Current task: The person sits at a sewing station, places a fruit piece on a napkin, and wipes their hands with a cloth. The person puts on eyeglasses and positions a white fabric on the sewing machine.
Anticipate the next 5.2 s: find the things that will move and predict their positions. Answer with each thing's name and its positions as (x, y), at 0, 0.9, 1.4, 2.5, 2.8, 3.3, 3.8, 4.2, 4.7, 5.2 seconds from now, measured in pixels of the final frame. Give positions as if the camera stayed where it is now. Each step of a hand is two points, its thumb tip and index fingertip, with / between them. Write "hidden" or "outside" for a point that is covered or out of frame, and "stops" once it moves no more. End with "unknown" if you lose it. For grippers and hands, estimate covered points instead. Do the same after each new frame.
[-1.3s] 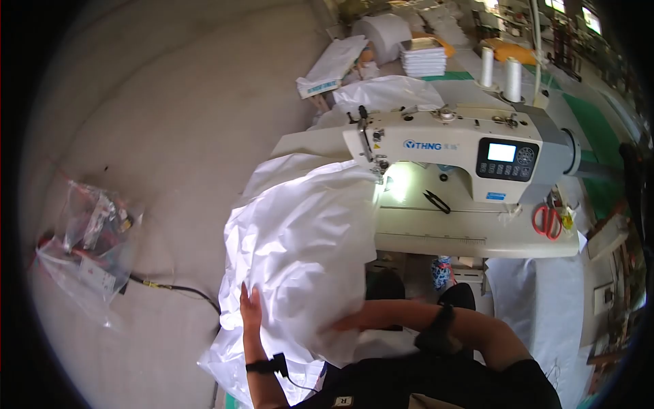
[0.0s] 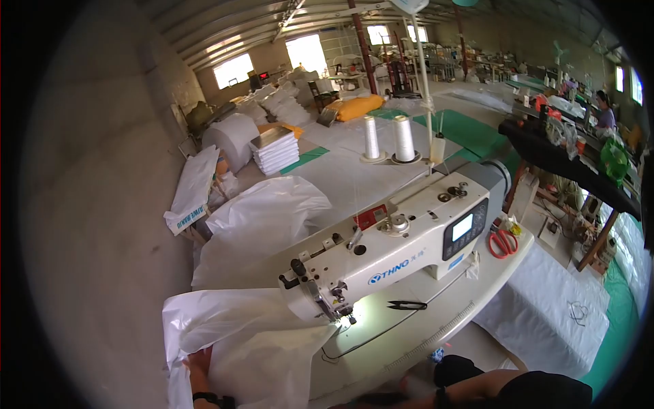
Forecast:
white fabric sheet: (250, 348) (268, 392) outside outside stops
thin-framed eyeglasses: (578, 313) (578, 313) (578, 313) (578, 313) (578, 313) (578, 313) (578, 313) (579, 310) (576, 302) (546, 294)
left hand: (213, 349)/(200, 338) (302, 397)/(278, 380) (437, 396)/(437, 394) unknown
right hand: outside outside (531, 308)/(529, 318) unknown

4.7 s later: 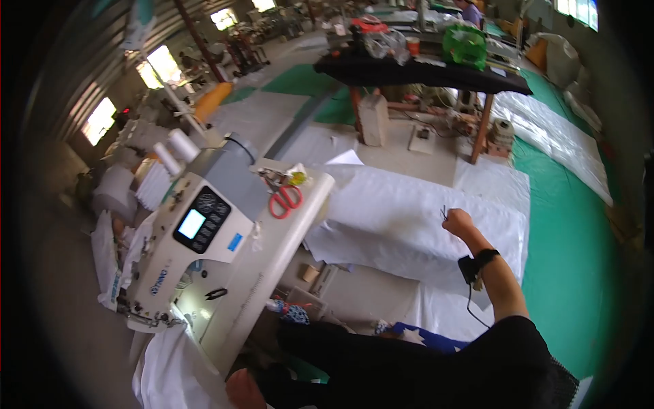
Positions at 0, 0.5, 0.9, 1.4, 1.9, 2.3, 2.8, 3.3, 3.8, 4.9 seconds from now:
white fabric sheet: (176, 373) (176, 373) (176, 373) (176, 373) (176, 373) (176, 373) (176, 373) (176, 373) (176, 373) (206, 404)
thin-framed eyeglasses: (447, 215) (315, 251) (266, 291) (237, 354) outside hidden hidden hidden hidden hidden
left hand: (249, 374)/(243, 367) (300, 307)/(281, 291) (275, 317)/(268, 311) (213, 370)/(204, 363) unknown
right hand: (446, 220)/(447, 219) (322, 238)/(323, 239) (273, 292)/(273, 289) (253, 311)/(255, 293) outside unknown

